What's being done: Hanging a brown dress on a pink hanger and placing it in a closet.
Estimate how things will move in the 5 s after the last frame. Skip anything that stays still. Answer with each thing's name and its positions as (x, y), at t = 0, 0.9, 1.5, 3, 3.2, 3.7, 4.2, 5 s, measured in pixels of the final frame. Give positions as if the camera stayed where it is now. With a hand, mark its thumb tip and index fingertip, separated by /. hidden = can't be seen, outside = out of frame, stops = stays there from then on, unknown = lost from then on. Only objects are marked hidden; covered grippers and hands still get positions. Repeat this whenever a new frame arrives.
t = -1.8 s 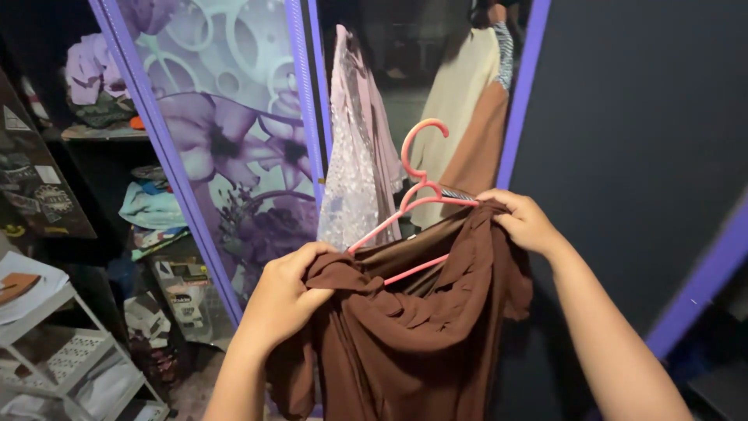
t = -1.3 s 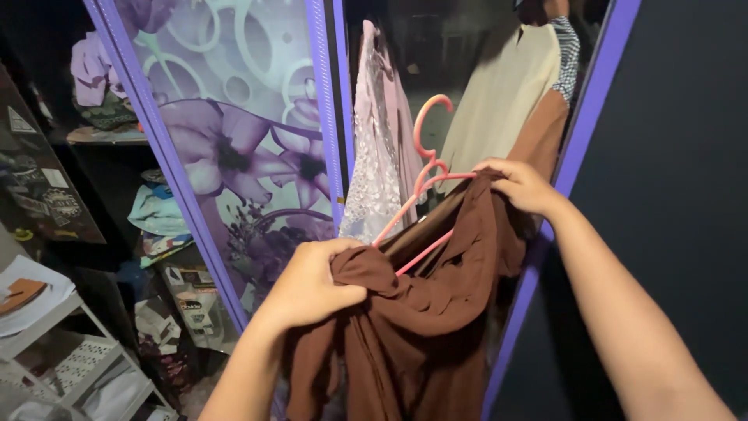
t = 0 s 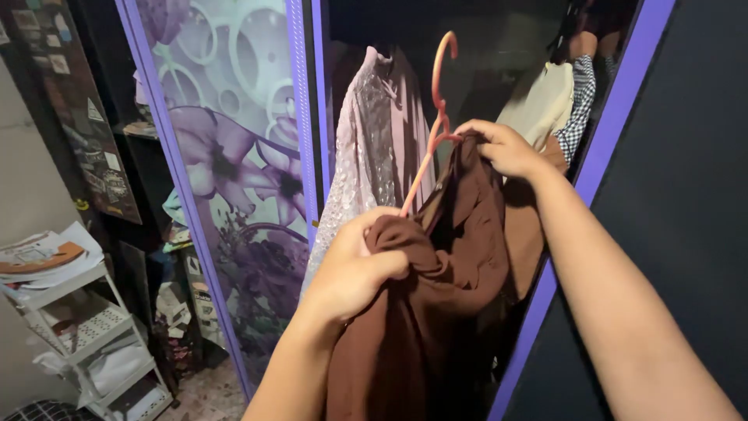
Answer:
brown dress on pink hanger: (432, 292) (408, 266) (375, 295) (412, 258) (421, 253) (457, 213) (468, 210) (456, 216)
left hand: (403, 261)/(417, 232) (434, 206)/(446, 172) (393, 205)/(407, 166) (436, 149)/(410, 136) (451, 115)/(440, 88) (498, 41)/(485, 4) (512, 50)/(498, 14) (502, 62)/(495, 46)
right hand: (476, 152)/(453, 138) (479, 138)/(482, 113) (407, 153)/(411, 160) (474, 88)/(473, 88) (486, 56)/(481, 65) outside/(517, 10) (517, 20)/(514, 35) (517, 58)/(527, 63)

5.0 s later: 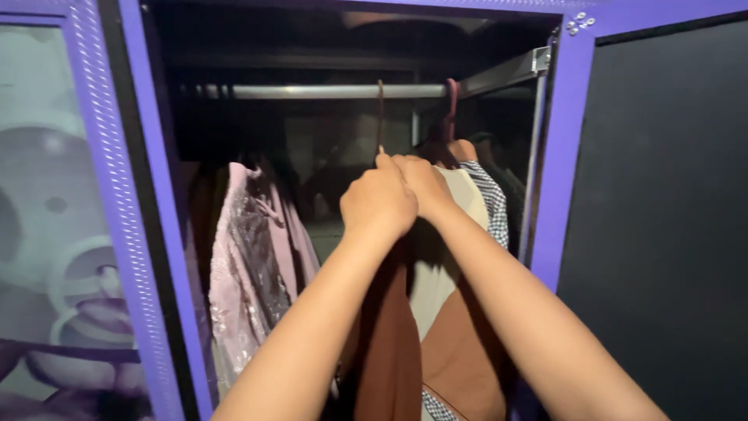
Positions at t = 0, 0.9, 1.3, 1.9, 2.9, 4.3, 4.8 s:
brown dress on pink hanger: (388, 327) (400, 334) (399, 333) (396, 326) (378, 320) outside outside
left hand: (396, 181)/(380, 168) (391, 196)/(372, 186) (400, 195)/(391, 197) (424, 198)/(420, 200) (409, 293)/(399, 276) (381, 411)/(374, 382) outside
right hand: (389, 173)/(395, 175) (454, 177)/(454, 172) (451, 174)/(452, 167) (437, 189)/(439, 174) (447, 240)/(442, 235) (467, 420)/(447, 391) outside

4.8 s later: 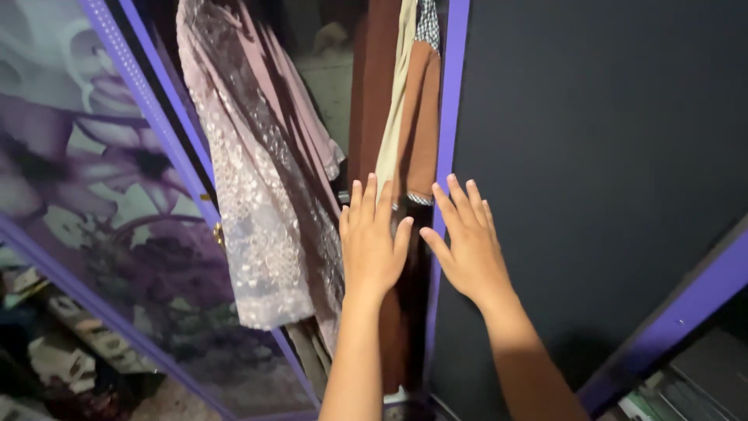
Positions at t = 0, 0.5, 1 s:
left hand: (408, 220)/(386, 178) (397, 269)/(376, 229) (414, 314)/(391, 272)
right hand: (424, 230)/(437, 185) (427, 273)/(440, 226) (436, 316)/(449, 266)

